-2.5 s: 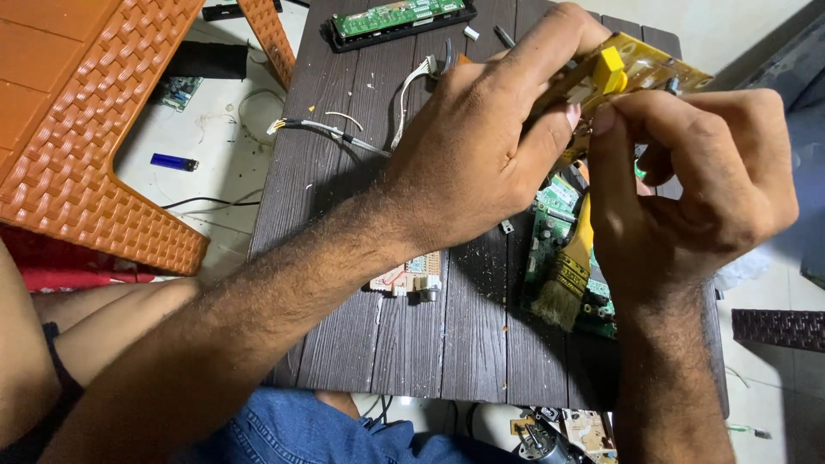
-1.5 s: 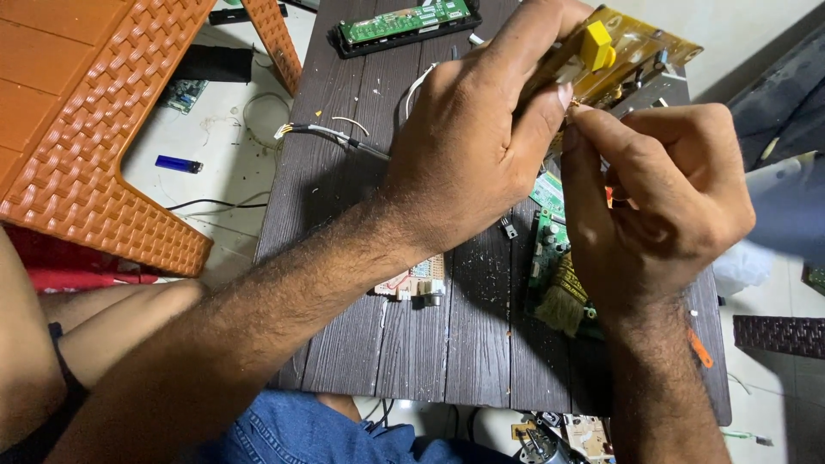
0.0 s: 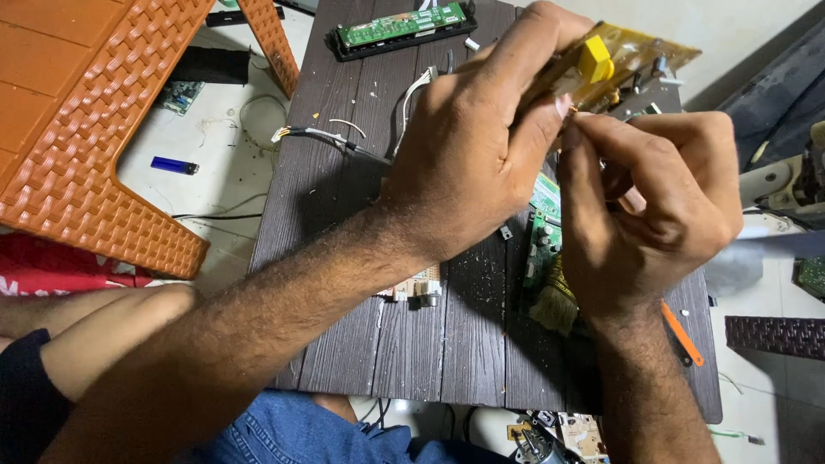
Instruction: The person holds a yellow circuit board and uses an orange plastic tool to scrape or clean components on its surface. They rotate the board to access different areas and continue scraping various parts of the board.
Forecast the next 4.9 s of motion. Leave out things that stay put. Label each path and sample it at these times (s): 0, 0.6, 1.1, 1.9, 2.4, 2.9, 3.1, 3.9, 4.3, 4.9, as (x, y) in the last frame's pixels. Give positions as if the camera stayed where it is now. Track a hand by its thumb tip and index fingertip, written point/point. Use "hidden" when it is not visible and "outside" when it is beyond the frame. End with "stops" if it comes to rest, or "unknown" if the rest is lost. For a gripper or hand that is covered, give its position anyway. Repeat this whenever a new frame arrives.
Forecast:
yellow circuit board: (608, 75) (632, 101) (622, 81) (632, 98) (629, 79) (635, 71) (633, 70) (637, 81) (634, 78) (633, 73)
left hand: (551, 103)/(583, 49) (581, 136)/(615, 78) (566, 118)/(596, 58) (594, 129)/(615, 78) (574, 114)/(603, 63) (569, 103)/(606, 45) (579, 93)/(605, 42) (579, 121)/(607, 64) (576, 112)/(603, 54) (584, 101)/(609, 42)
right hand: (576, 114)/(584, 113) (617, 112)/(636, 115) (608, 105)/(610, 116) (618, 112)/(634, 116) (614, 100)/(617, 117) (607, 109)/(610, 121) (579, 122)/(592, 124) (631, 104)/(626, 120) (612, 106)/(617, 118) (593, 127)/(592, 134)

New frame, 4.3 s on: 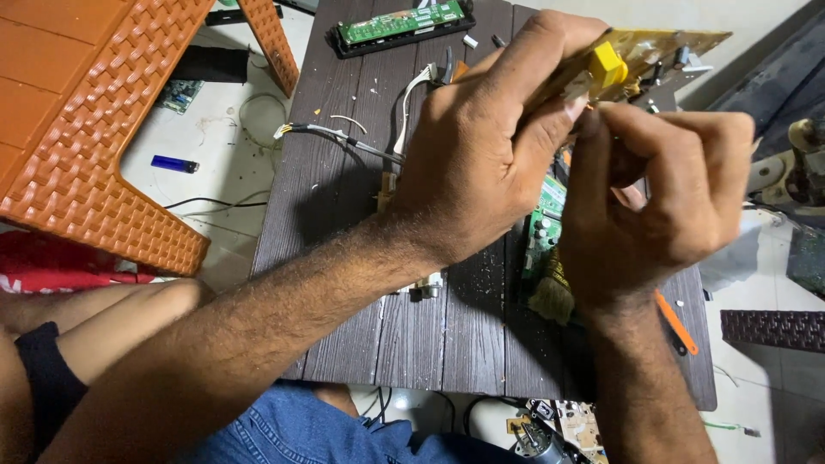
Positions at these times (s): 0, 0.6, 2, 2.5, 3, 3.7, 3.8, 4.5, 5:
yellow circuit board: (624, 70) (623, 65) (583, 116) (574, 122) (581, 117) (590, 108) (592, 107) (591, 85) (594, 76)
left hand: (569, 103)/(594, 46) (577, 93)/(599, 35) (562, 103)/(563, 79) (563, 117)/(568, 91) (549, 116)/(580, 77) (554, 111)/(583, 72) (554, 111)/(580, 72) (549, 100)/(586, 46) (548, 97)/(588, 29)
right hand: (603, 97)/(608, 109) (586, 118)/(585, 125) (638, 118)/(648, 110) (602, 107)/(592, 120) (602, 107)/(600, 112) (596, 106)/(609, 114) (604, 105)/(610, 118) (579, 128)/(580, 118) (571, 120)/(579, 109)

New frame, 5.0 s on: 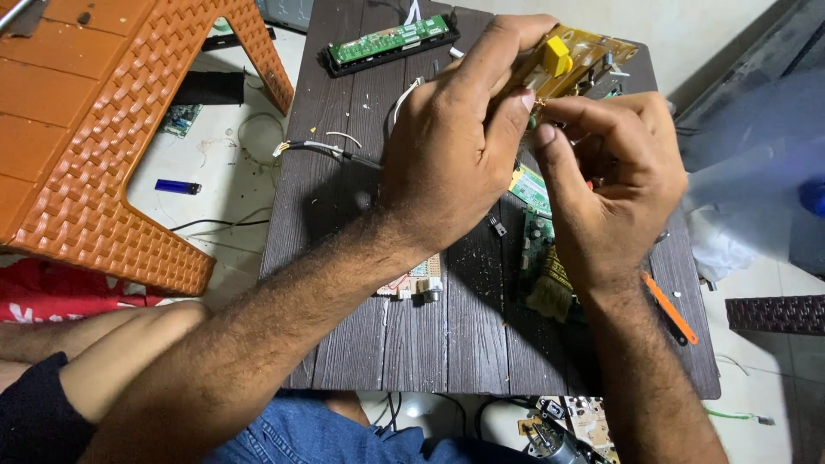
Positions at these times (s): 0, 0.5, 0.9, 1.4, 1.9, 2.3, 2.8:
yellow circuit board: (562, 75) (567, 70) (570, 68) (594, 85) (583, 80) (591, 94) (594, 103)
left hand: (520, 97)/(550, 32) (522, 96)/(549, 31) (525, 97)/(553, 28) (548, 111)/(588, 54) (541, 105)/(574, 40) (533, 130)/(586, 54) (556, 124)/(598, 53)
right hand: (546, 117)/(552, 106) (555, 116)/(560, 116) (552, 116)/(549, 113) (586, 117)/(581, 116) (596, 127)/(600, 100) (577, 110)/(585, 119) (588, 114)/(608, 123)

